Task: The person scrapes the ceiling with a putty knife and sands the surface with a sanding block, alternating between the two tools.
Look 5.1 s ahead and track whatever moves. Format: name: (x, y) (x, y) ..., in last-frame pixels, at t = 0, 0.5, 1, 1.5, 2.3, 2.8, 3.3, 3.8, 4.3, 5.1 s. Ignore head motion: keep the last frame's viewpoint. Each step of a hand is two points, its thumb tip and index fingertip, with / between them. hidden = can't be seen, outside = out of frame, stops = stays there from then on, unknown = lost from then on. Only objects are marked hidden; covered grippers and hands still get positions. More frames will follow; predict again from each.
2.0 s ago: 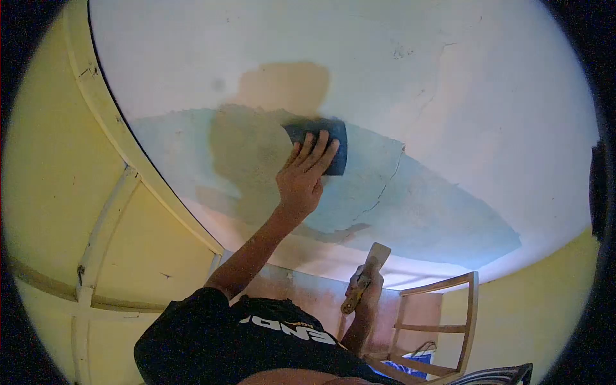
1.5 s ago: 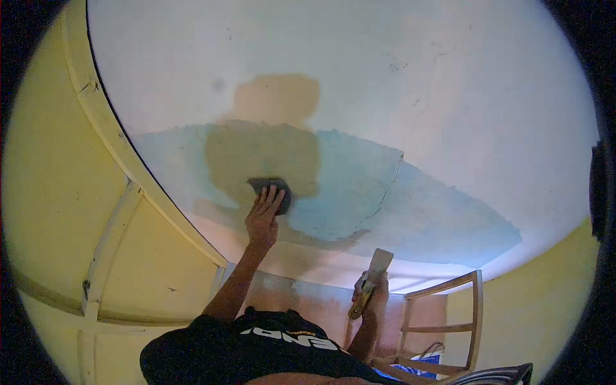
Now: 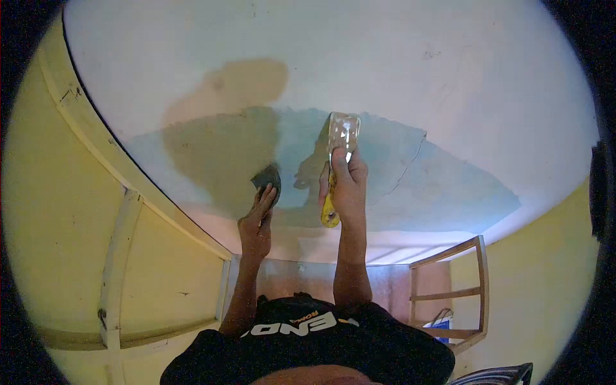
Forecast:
dark sandpaper sheet: (269, 183) (269, 188) (265, 188) (268, 188) (274, 182) (264, 172) (262, 167) (265, 167) (264, 166) (261, 159)
putty knife with yellow handle: (338, 166) (333, 174) (329, 176) (331, 171) (332, 175) (334, 175) (347, 174) (351, 171) (352, 173) (340, 169)
left hand: (267, 211)/(271, 191) (268, 213)/(273, 193) (267, 215)/(271, 195) (267, 217)/(272, 196) (273, 213)/(279, 191) (264, 199)/(268, 179) (262, 198)/(264, 177) (266, 195)/(268, 175) (266, 192)/(268, 173) (260, 192)/(260, 173)
right hand: (336, 150)/(326, 152) (332, 148)/(321, 154) (330, 148)/(320, 159) (329, 147)/(317, 153) (333, 151)/(322, 158) (333, 148)/(323, 153) (348, 145)/(338, 153) (355, 142)/(338, 150) (353, 142)/(338, 147) (342, 143)/(327, 154)

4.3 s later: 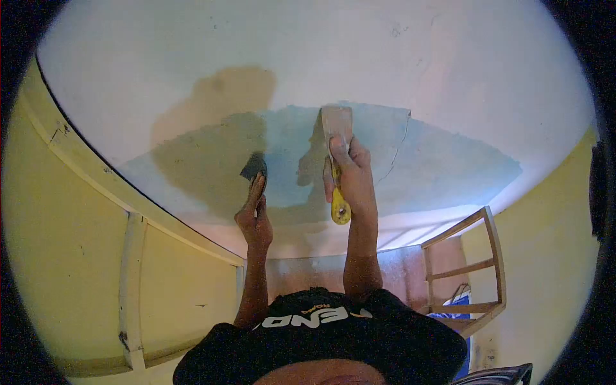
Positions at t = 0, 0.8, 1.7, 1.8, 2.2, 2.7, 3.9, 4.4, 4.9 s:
dark sandpaper sheet: (255, 169) (251, 164) (247, 169) (246, 170) (243, 170) (246, 166) (232, 168) (240, 167) (246, 173)
putty knife with yellow handle: (339, 164) (326, 161) (328, 157) (328, 165) (328, 156) (326, 160) (346, 160) (350, 160) (360, 161)
left hand: (261, 195)/(260, 176) (255, 196)/(252, 177) (253, 201)/(250, 180) (253, 201)/(251, 181) (250, 202)/(247, 182) (251, 197)/(249, 177) (240, 194)/(232, 179) (246, 199)/(243, 181) (251, 200)/(249, 182)
right hand: (335, 133)/(322, 140) (323, 135)/(311, 149) (321, 132)/(310, 141) (323, 133)/(312, 143) (325, 132)/(313, 144) (321, 134)/(310, 144) (347, 128)/(330, 145) (348, 131)/(338, 145) (363, 132)/(352, 145)

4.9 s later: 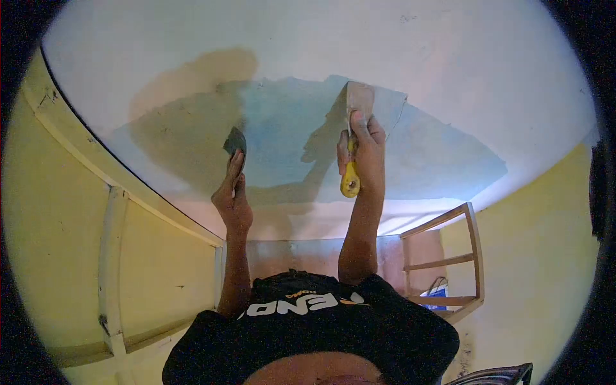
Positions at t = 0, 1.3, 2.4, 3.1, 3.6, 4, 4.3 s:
dark sandpaper sheet: (236, 143) (355, 118) (292, 124) (282, 146) (245, 112) (208, 116) (173, 125)
putty knife with yellow handle: (355, 138) (396, 215) (398, 234) (382, 233) (385, 226) (367, 229) (344, 228)
left hand: (239, 172)/(238, 153) (346, 144)/(364, 113) (302, 154)/(303, 129) (286, 177)/(289, 150) (254, 138)/(257, 106) (219, 140)/(214, 110) (189, 151)/(178, 122)
right hand: (361, 108)/(348, 122) (399, 196)/(392, 204) (399, 217)/(393, 224) (379, 216)/(375, 224) (384, 211)/(379, 217) (364, 212)/(361, 219) (337, 215)/(336, 221)

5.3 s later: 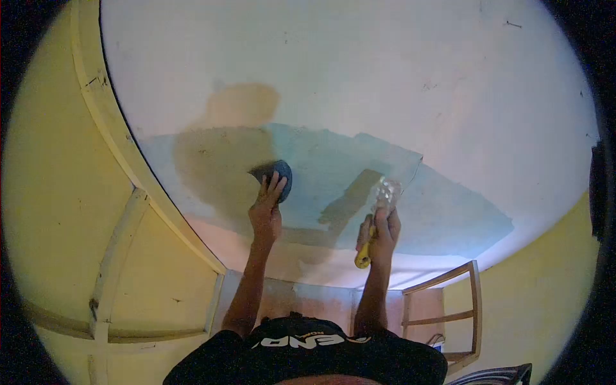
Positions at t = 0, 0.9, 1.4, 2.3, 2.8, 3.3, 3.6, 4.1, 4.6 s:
dark sandpaper sheet: (274, 178) (275, 184) (273, 192) (272, 203) (272, 179) (277, 173) (274, 170) (277, 168) (279, 168)
putty knife with yellow handle: (377, 220) (339, 184) (338, 184) (337, 187) (336, 188) (335, 186) (333, 187) (330, 194) (327, 193)
left hand: (272, 197)/(282, 176) (273, 212)/(279, 192) (272, 220)/(279, 199) (273, 227)/(277, 209) (268, 208)/(282, 180) (274, 200)/(287, 173) (275, 198)/(287, 172) (276, 194)/(289, 170) (278, 191)/(291, 168)
right hand: (384, 208)/(375, 204) (341, 162)/(330, 169) (341, 164)/(329, 169) (336, 164)/(327, 172) (336, 165)/(324, 178) (336, 164)/(324, 176) (334, 164)/(323, 175) (331, 168)/(322, 183) (326, 167)/(318, 179)

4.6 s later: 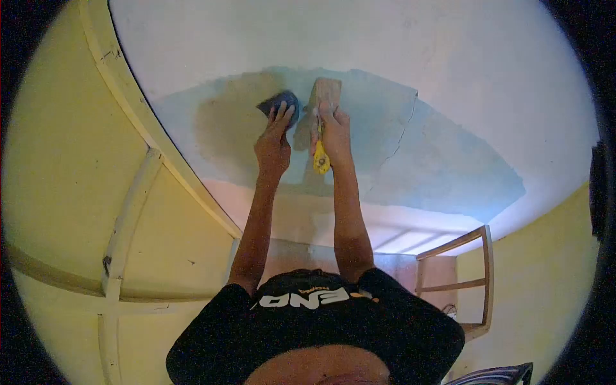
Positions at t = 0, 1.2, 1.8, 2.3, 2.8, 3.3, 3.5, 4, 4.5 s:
dark sandpaper sheet: (281, 108) (281, 108) (281, 107) (280, 107) (281, 106) (281, 106) (281, 106) (283, 108) (352, 106)
putty knife with yellow handle: (324, 124) (335, 120) (335, 116) (334, 114) (335, 112) (336, 115) (338, 113) (327, 148) (331, 216)
left hand: (281, 130)/(291, 106) (283, 127)/(292, 105) (283, 127)/(292, 105) (283, 127)/(292, 105) (284, 128)/(291, 107) (283, 130)/(291, 108) (282, 128)/(291, 106) (284, 130)/(293, 106) (334, 125)/(362, 102)
right hand: (321, 99)/(315, 112) (334, 96)/(323, 110) (332, 90)/(324, 106) (334, 88)/(325, 102) (334, 87)/(325, 101) (336, 90)/(326, 105) (339, 87)/(329, 101) (322, 128)/(317, 142) (326, 202)/(322, 214)

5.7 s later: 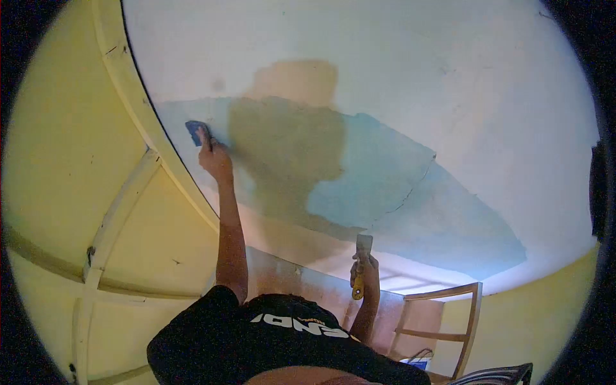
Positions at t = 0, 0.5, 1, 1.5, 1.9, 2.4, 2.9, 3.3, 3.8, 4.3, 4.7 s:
dark sandpaper sheet: (197, 133) (332, 159) (238, 115) (234, 146) (231, 156) (242, 150) (244, 144) (248, 140) (249, 139) (253, 138) (254, 139)
putty knife with yellow handle: (361, 267) (352, 255) (370, 263) (357, 254) (339, 219) (327, 173) (329, 169) (333, 168) stops
left hand: (215, 146)/(204, 128) (317, 183)/(338, 154) (248, 137)/(247, 111) (244, 172)/(240, 150) (243, 183)/(238, 162) (248, 178)/(247, 155) (250, 173)/(248, 150) (256, 168)/(255, 146) (256, 170)/(256, 148) (258, 169)/(258, 146) (262, 170)/(260, 147)
right hand: (363, 250)/(354, 258) (352, 241)/(345, 249) (372, 250)/(363, 255) (364, 245)/(351, 248) (352, 214)/(330, 221) (323, 168)/(316, 171) (325, 167)/(321, 173) (325, 165)/(326, 168) (325, 164)/(328, 174) (332, 166)/(333, 182) (335, 162)/(335, 177)

